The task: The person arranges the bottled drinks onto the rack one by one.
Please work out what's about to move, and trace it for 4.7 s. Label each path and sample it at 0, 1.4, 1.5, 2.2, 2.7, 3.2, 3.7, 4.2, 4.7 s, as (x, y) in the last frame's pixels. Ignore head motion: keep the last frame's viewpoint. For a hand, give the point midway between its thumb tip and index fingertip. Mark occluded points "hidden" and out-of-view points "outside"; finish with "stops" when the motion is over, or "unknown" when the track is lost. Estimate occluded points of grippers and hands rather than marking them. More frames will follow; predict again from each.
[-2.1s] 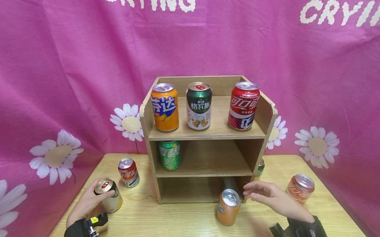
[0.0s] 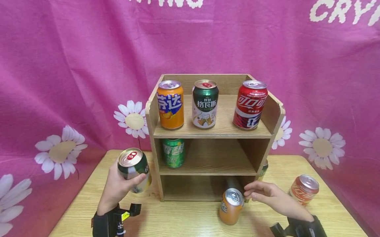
green and white kvass can: (135, 170) (204, 165) (205, 163) (208, 158) (208, 155) (207, 154) stops
left hand: (146, 163) (213, 159) (213, 157) (213, 147) (212, 141) (209, 148) stops

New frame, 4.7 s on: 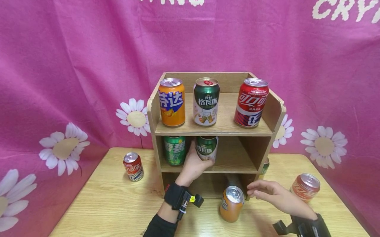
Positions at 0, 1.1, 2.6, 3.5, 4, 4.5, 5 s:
left hand: (207, 146) (208, 146) (208, 145) (207, 144) (207, 144) (206, 145) (204, 164)

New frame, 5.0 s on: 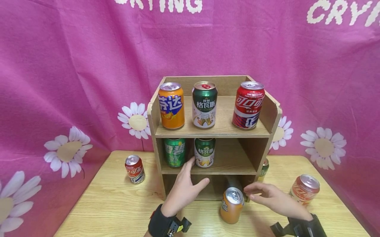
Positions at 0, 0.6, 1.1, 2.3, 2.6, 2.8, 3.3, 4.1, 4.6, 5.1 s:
orange Fanta can: (232, 206) (232, 205) (232, 205) (233, 202) (238, 196) (243, 186) (243, 167) (237, 156) (236, 154) (236, 153)
left hand: (204, 165) (179, 178) (156, 172) stops
right hand: (247, 190) (236, 193) (230, 197) (229, 194) (233, 186) (239, 178) (239, 158) (234, 145) stops

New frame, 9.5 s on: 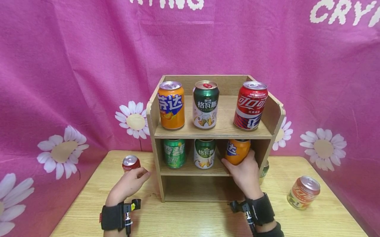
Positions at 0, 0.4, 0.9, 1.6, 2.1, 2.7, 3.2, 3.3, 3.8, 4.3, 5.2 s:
right hand: (235, 153) (235, 152) (235, 152) (235, 151) (236, 152) (236, 151) (237, 149) (236, 150) (237, 150) (237, 150) (259, 175)

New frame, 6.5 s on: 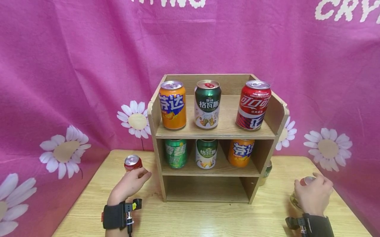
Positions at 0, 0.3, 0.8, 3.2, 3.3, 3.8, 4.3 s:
red and yellow Coca-Cola can: (306, 192) (306, 192) (307, 191) (273, 190) (266, 194) (227, 210) (212, 208)
right hand: (303, 175) (305, 174) (305, 175) (262, 184) (256, 187) (222, 204) (207, 202)

